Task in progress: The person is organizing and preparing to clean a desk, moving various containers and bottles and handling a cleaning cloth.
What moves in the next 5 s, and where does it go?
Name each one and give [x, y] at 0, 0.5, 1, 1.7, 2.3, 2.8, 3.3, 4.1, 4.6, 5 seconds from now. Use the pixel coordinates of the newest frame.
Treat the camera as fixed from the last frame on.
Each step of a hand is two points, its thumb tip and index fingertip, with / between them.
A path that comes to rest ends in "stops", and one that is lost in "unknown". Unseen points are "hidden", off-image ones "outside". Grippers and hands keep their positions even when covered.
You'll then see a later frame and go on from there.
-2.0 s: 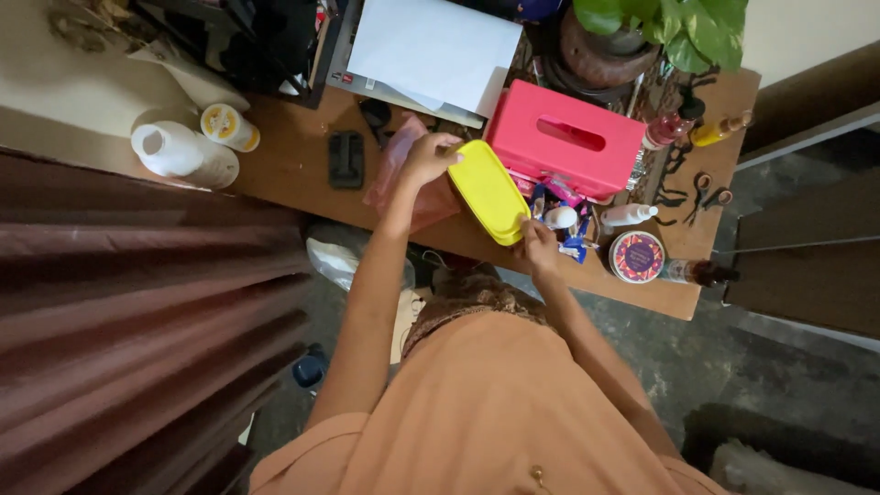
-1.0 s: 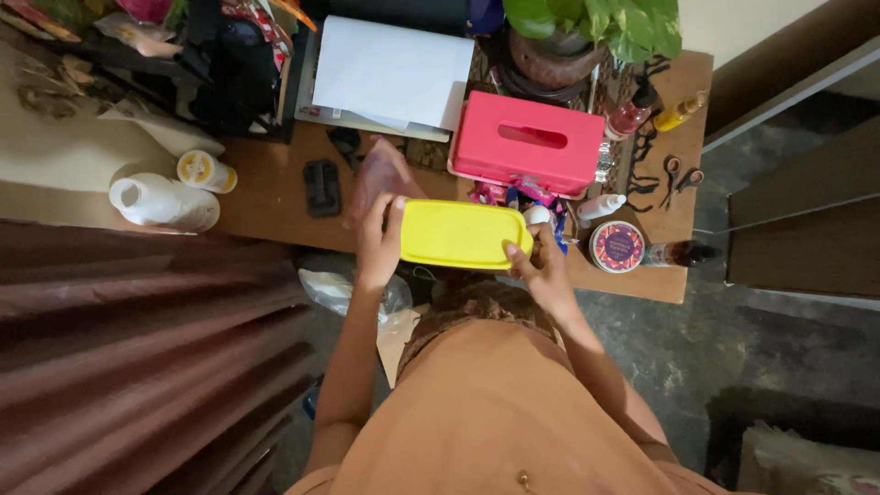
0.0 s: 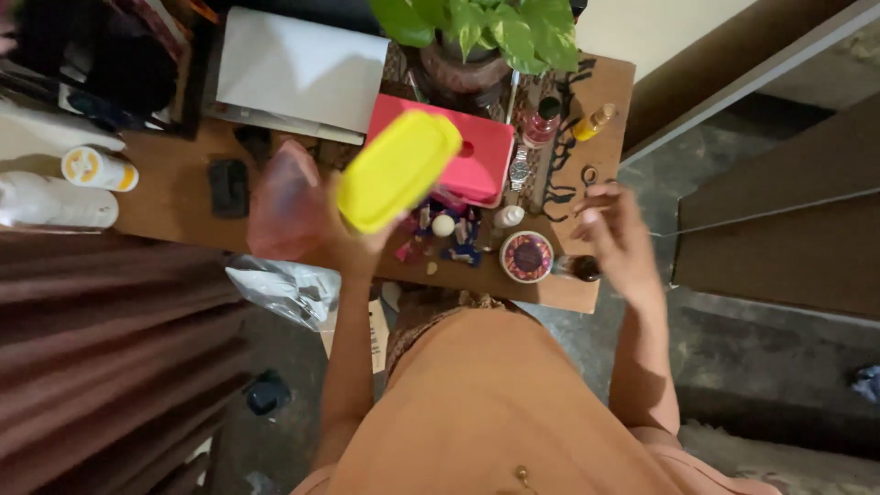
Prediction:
yellow-lidded plastic container: [397, 172] [397, 117] stops
red bottle with black cap: [542, 122] [542, 122] [544, 118] [585, 34] stops
small yellow bottle: [593, 124] [593, 124] [593, 124] [593, 124] [593, 124] [605, 61] [603, 46] stops
dark spray bottle: [577, 268] [577, 268] [577, 268] [577, 268] [577, 268] [577, 268] [577, 268] [584, 266] [645, 135] [646, 36]
left hand: [411, 215]/[342, 180] [420, 166]/[345, 141] [453, 204]/[425, 182] [452, 228]/[419, 204] [453, 223]/[417, 200] [447, 229]/[409, 208] [445, 231]/[407, 210] [504, 232]/[504, 201] [478, 229]/[470, 200] [466, 227]/[452, 198]
right hand: [589, 211]/[588, 194] [604, 134]/[607, 128] [528, 141]/[550, 101] [574, 39]/[600, 18] [613, 84]/[614, 70] [613, 64]/[626, 56] [609, 53]/[624, 37] [562, 280]/[579, 247] [618, 143]/[626, 145] [613, 52]/[632, 49]

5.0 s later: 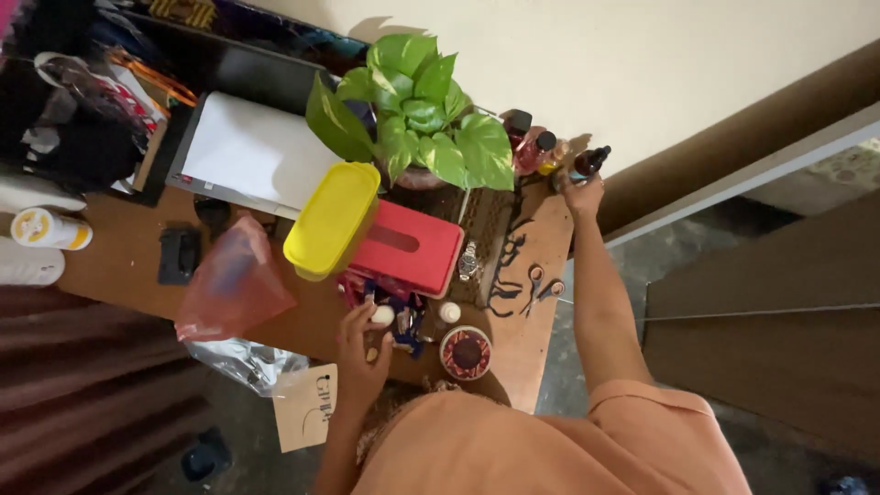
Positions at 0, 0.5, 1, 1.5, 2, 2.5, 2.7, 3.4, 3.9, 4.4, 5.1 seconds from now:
round jar with patterned lid: [465, 353] [465, 353] [461, 352] [477, 345] [541, 205] [544, 204] stops
small clear bottle cap: hidden hidden hidden hidden hidden hidden hidden hidden [476, 325] [616, 153] [599, 148]
left hand: [389, 337]/[378, 308] [396, 333]/[386, 305] [402, 340]/[395, 312] [387, 351]/[377, 323] [375, 347]/[361, 320] [377, 346]/[364, 319] [386, 352]/[371, 326] [357, 369]/[350, 345] [417, 348]/[410, 317] [450, 329]/[448, 303] [451, 325]/[448, 305]
right hand: [561, 171]/[579, 169] [563, 207]/[584, 193] [454, 386]/[461, 320] [463, 376]/[485, 318] [516, 226]/[561, 192] [513, 222]/[543, 189] [521, 217]/[543, 190] [441, 342]/[439, 327] [472, 321]/[475, 311] [612, 154]/[620, 153] [576, 164]/[610, 144]

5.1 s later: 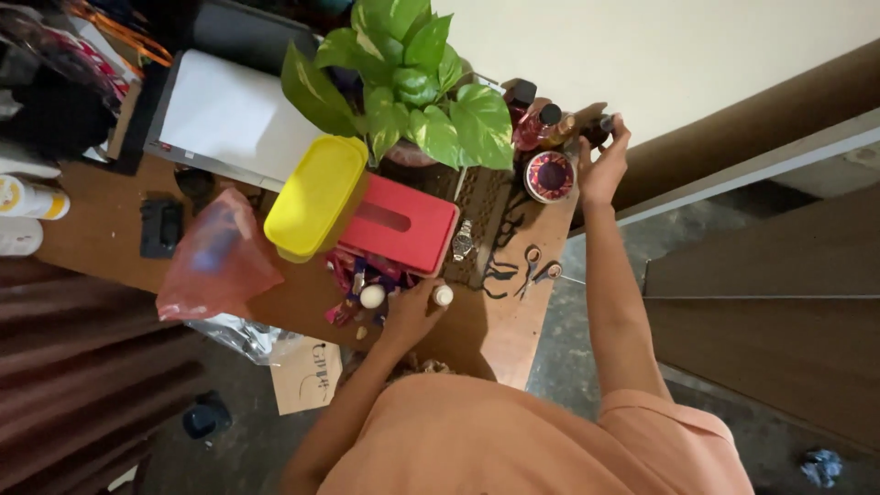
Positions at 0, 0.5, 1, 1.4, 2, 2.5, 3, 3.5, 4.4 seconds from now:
white spray bottle: [441, 296] [470, 286] [519, 153] [527, 148] [531, 141] stops
silver wristwatch: [462, 242] [462, 242] [462, 242] [462, 242] [462, 242] [465, 233] [479, 221] [507, 187] [513, 186]
small scissors: [538, 271] [538, 271] [538, 271] [538, 271] [538, 271] [538, 271] [538, 271] [538, 271] [524, 259]
left hand: [444, 308]/[442, 287] [475, 297]/[471, 270] [521, 164]/[514, 146] [531, 159]/[518, 136] [416, 325]/[419, 310] [341, 342]/[342, 324] [330, 334]/[330, 319] [328, 334]/[328, 319] [311, 341]/[308, 324]
right hand: [582, 140]/[619, 119] [591, 149]/[641, 118] [599, 281]/[614, 274] [602, 313]/[609, 305] [468, 239]/[482, 234] [469, 216]/[475, 219] [483, 213]/[487, 210] [503, 193]/[509, 184] [512, 253]/[538, 243]

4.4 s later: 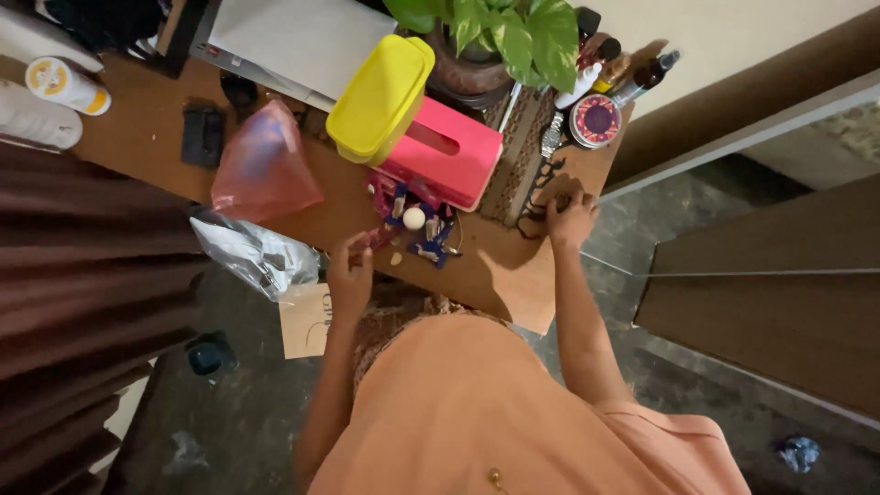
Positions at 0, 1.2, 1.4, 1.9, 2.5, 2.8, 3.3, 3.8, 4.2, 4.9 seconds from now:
small scissors: [562, 205] [539, 111] stops
white roll-on bottle with round cap: [414, 219] [414, 219] [414, 219] [417, 215] [572, 149] [592, 137] [594, 150] stops
left hand: [366, 249]/[363, 233] [387, 247]/[369, 220] [396, 247]/[376, 207] [374, 237]/[372, 215] [399, 245]/[399, 234] [399, 234]/[393, 227] [476, 213]/[478, 192] [613, 64]/[620, 55] [603, 76]/[608, 77] [612, 70]/[620, 69]
right hand: [551, 199]/[577, 192] [466, 229]/[472, 223] [434, 256]/[443, 223] [409, 223]/[419, 193] [562, 152]/[587, 134] [580, 135]/[605, 118] [588, 161]/[616, 144] [632, 253]/[630, 251] [643, 200]/[637, 196] [638, 191]/[632, 189]

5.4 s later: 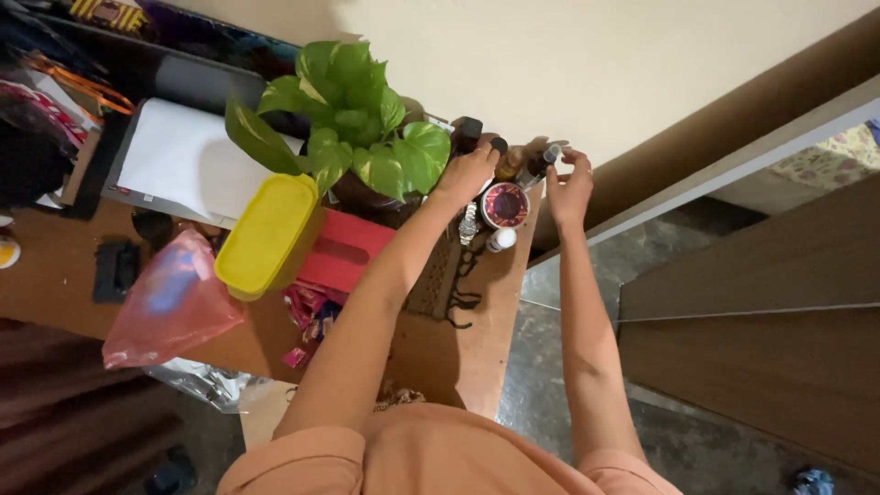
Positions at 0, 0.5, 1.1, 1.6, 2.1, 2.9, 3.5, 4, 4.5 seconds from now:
white spray bottle: [487, 180] [482, 176] [508, 199] [517, 312] [501, 367] [481, 352] [490, 190] [481, 170] [479, 186]
left hand: [486, 169]/[489, 162] [490, 178]/[492, 159] [510, 194]/[508, 173] [498, 281]/[529, 266] [489, 359]/[522, 343] [470, 382]/[476, 331] [356, 338]/[357, 312] [295, 341]/[299, 322] [291, 343]/[293, 325]
right hand: [554, 167]/[566, 152] [498, 166]/[498, 162] [485, 220]/[507, 197] [490, 325]/[508, 314] [467, 381]/[470, 366] [508, 355]/[456, 347] [481, 201]/[496, 186] [472, 184]/[484, 165] [486, 195]/[497, 175]

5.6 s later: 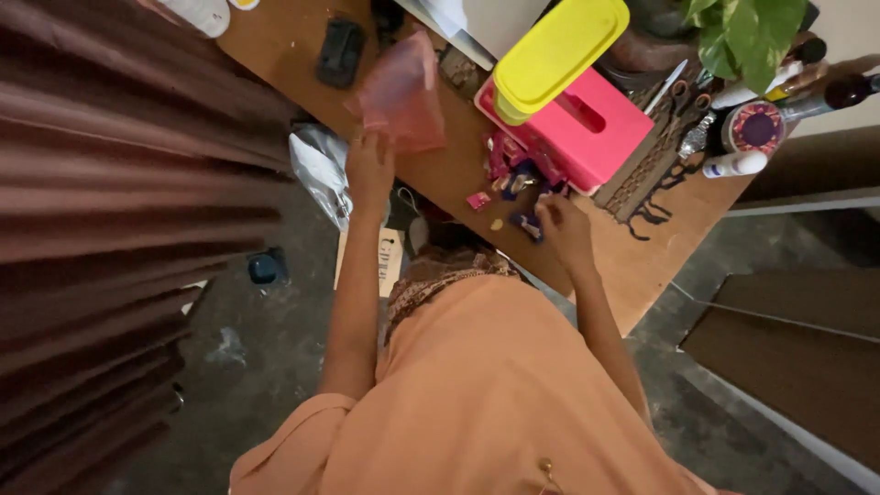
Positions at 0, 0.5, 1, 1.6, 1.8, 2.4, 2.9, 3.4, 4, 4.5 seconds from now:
translucent pink plastic bag: [400, 99] [416, 122] [434, 138] [440, 139] [442, 140] [438, 142] [438, 144] [446, 142] [431, 134] [431, 139]
bunch of pink candy wrappers: [503, 157] [503, 157] [503, 159] [506, 169] [507, 172] [525, 160] [424, 162] [447, 160] [431, 138] [428, 140]
left hand: [390, 139]/[384, 129] [389, 164]/[382, 104] [405, 179]/[403, 104] [417, 183]/[403, 109] [423, 185]/[410, 110] [431, 193]/[403, 118] [423, 201]/[401, 119] [442, 196]/[418, 109] [428, 182]/[387, 103] [419, 185]/[384, 113]
right hand: [537, 204]/[539, 201] [422, 149]/[428, 122] [499, 186]/[495, 153] [494, 181]/[488, 161] [499, 179]/[496, 160] [518, 174]/[522, 164] [418, 163]/[408, 138] [448, 168]/[449, 149] [507, 191]/[514, 161] [539, 161]/[539, 152]

